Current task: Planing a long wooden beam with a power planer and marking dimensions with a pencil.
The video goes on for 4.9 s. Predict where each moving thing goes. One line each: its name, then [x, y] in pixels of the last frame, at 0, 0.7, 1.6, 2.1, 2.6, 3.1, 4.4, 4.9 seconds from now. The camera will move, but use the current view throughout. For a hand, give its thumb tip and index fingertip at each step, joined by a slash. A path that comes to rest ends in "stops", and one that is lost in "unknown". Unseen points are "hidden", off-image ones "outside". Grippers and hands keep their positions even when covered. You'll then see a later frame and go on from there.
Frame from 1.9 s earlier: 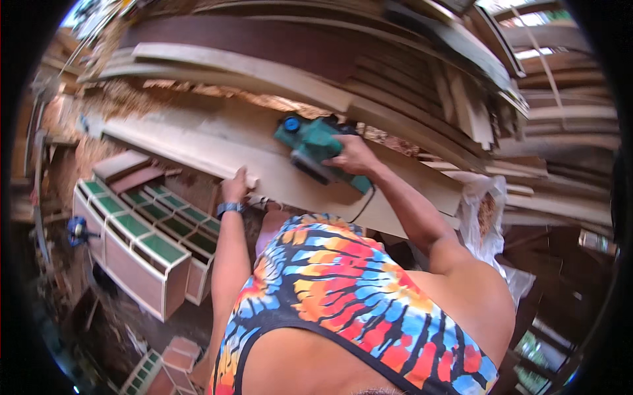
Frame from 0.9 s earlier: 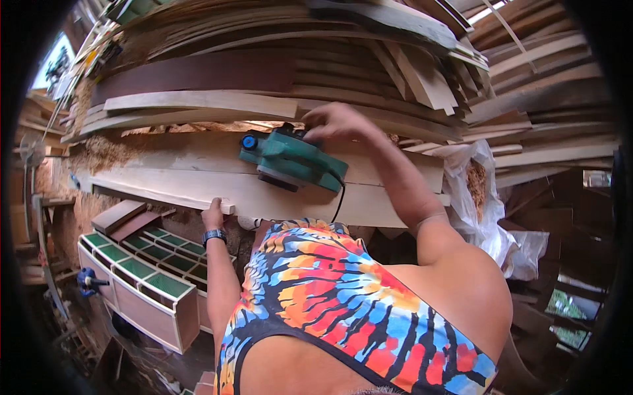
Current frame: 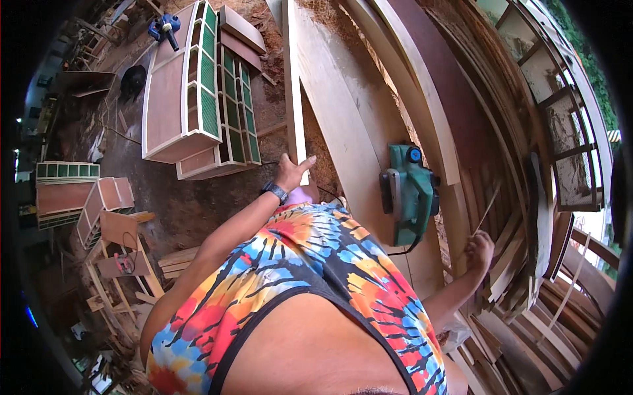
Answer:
long pale wooden beam: [294, 94] [274, 90] [269, 80] [264, 88] [266, 89] [267, 89] [172, 243] [216, 300]
long thin pencil: [487, 212] [344, 70] [316, 33] [303, 62] [320, 62] [304, 43] [325, 115] [276, 144]
left hand: [314, 160]/[294, 161] [259, 166]/[263, 174] [235, 160]/[241, 165] [233, 158]/[239, 162] [238, 159]/[233, 161] [236, 167]/[224, 160] [226, 256]/[227, 254] [239, 293]/[241, 290]
right hand: [476, 236]/[475, 231] [306, 65]/[308, 64] [284, 30]/[286, 30] [270, 56]/[268, 58] [273, 65]/[271, 68] [268, 52]/[272, 53] [285, 149]/[291, 149] [279, 176]/[283, 173]

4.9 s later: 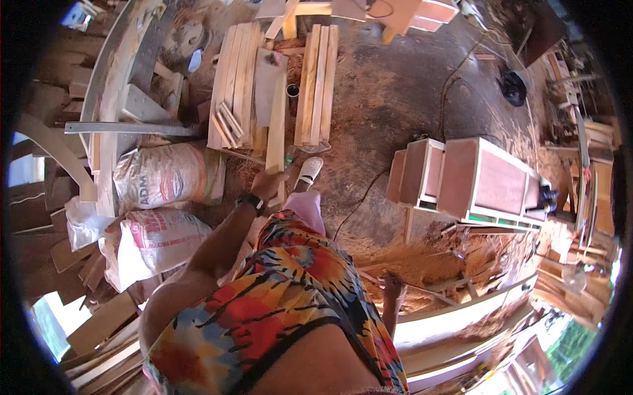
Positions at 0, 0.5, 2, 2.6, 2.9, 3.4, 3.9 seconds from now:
long pale wooden beam: [278, 123] [297, 72] [309, 83] stops
long pale wooden beam: [432, 375] [432, 375] [432, 375] [432, 375] [432, 375] [412, 374] [415, 372]
long thin pencil: [413, 287] [436, 275] hidden outside [299, 390] [298, 388] hidden
left hand: [287, 181]/[287, 178] [297, 115]/[285, 112] [301, 146]/[294, 148] [364, 212]/[358, 205] [379, 315]/[378, 311] [359, 384]/[384, 368] [381, 381]/[384, 377]
right hand: [388, 275]/[387, 275] [405, 273]/[407, 274] [381, 266]/[380, 269] [291, 393]/[290, 392] [286, 386]/[283, 385] stops

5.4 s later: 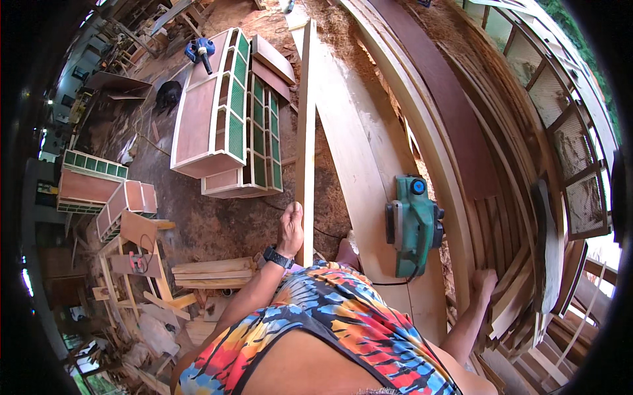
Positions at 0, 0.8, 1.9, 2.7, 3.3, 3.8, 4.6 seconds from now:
long pale wooden beam: [307, 138] [310, 149] [310, 152] [312, 159] [315, 159] [313, 152] [303, 144]
reddish-brown plywood strip: [450, 89] [450, 89] [450, 89] [450, 89] [450, 89] [450, 89] [453, 105]
left hand: [297, 205]/[304, 212] [315, 213]/[311, 191] [300, 207]/[302, 194] [315, 206]/[317, 209] [317, 216]/[315, 210] [311, 209]/[313, 208] [295, 227]/[296, 193]
right hand: [480, 274]/[481, 273] [482, 273]/[479, 278] [481, 274]/[482, 277] [482, 268]/[483, 267] [484, 271]/[486, 272] [487, 263]/[494, 263] [483, 163]/[498, 156]

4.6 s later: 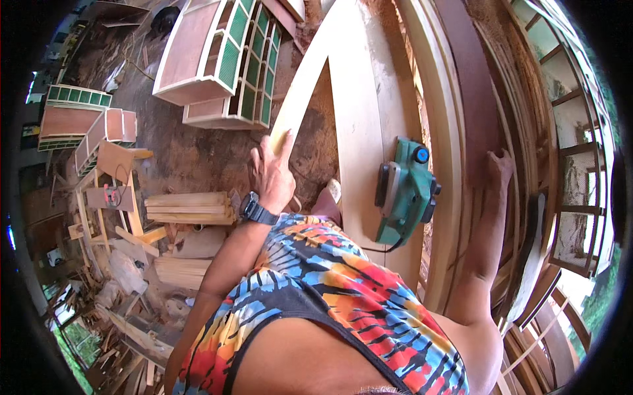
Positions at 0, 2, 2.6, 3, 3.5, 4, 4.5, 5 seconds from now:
long pale wooden beam: [305, 79] [325, 61] [330, 56] [335, 67] [324, 53] [303, 52] [282, 46] [267, 47]
reddish-brown plywood strip: [476, 84] [390, 99] [372, 106] [386, 112] [353, 101] [261, 94] [237, 72] [221, 68]
left hand: [279, 169]/[287, 131] [331, 100]/[318, 91] [340, 98]/[351, 97] [342, 99]/[358, 101] [320, 78]/[356, 77] [302, 66]/[340, 58] [282, 63]/[318, 45] [263, 61]/[300, 41]
right hand: [488, 151]/[504, 150] [402, 190]/[413, 166] [396, 121]/[380, 110] [393, 100]/[403, 59] [398, 82]/[399, 28] [354, 68]/[353, 15] [317, 51]/outside [297, 49]/outside

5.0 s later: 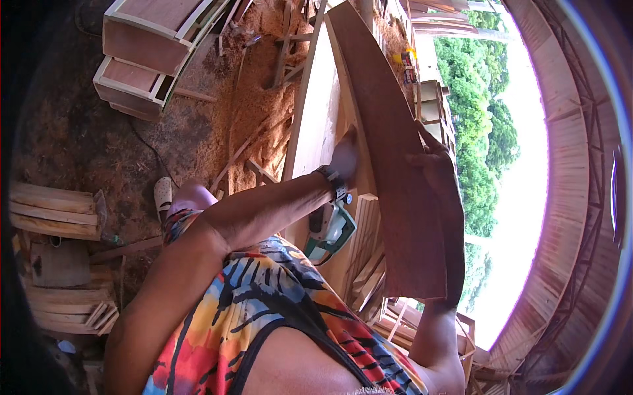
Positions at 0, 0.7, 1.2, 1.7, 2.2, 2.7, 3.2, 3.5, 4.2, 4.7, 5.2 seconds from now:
long pale wooden beam: [353, 109] [351, 109] [350, 123] [331, 110] [282, 109] [376, 17] [532, 89] [428, 114] [307, 96] [308, 84] [351, 38]
reddish-brown plywood strip: [398, 148] [394, 150] [392, 161] [402, 164] [410, 173] [428, 176] [429, 191] [436, 198] [382, 157] [350, 107] [326, 93]
left hand: [355, 123]/[381, 130] [353, 129]/[375, 135] [351, 130]/[378, 138] [332, 135]/[346, 144] [265, 141]/[265, 151] [308, 61]/[310, 88] [446, 17]/[435, 3] [401, 107]/[419, 106] [313, 106]/[318, 114] [308, 99]/[318, 107] [337, 54]/[341, 67]
right hand: [410, 159]/[415, 123] [407, 155]/[412, 122] [405, 160]/[410, 132] [407, 153]/[404, 141] [418, 196]/[424, 182] [415, 224]/[421, 210] [406, 245]/[411, 232] [405, 252]/[412, 240] [376, 236]/[379, 226] [353, 189]/[354, 179] [323, 172]/[304, 164]

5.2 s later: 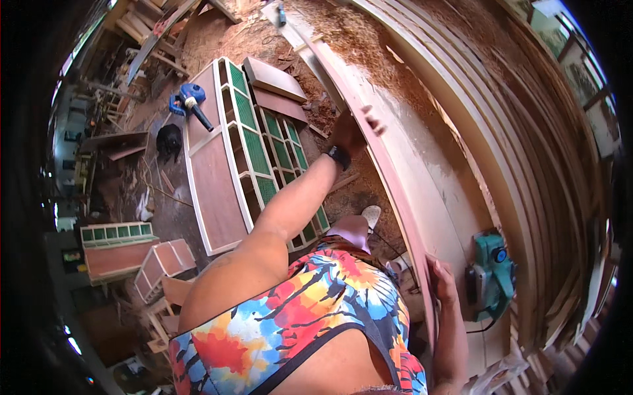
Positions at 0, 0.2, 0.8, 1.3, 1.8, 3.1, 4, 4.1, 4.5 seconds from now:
long pale wooden beam: [331, 87] [346, 104] [390, 161] [422, 210] [422, 210] hidden hidden hidden hidden
reddish-brown plywood strip: [386, 168] [382, 176] [370, 187] [377, 214] [382, 214] [383, 194] [383, 191] stops
left hand: [353, 106]/[376, 106] [349, 108]/[356, 108] [334, 107]/[334, 109] [320, 101]/[324, 107] [325, 101]/[328, 107] [347, 170]/[392, 159] [385, 155]/[383, 134] stops
right hand: [435, 265]/[421, 256] [433, 281]/[412, 285] [432, 297]/[434, 292] [432, 295]/[437, 288] [430, 283]/[434, 277] [431, 288]/[433, 282] [436, 289]/[438, 285] stops

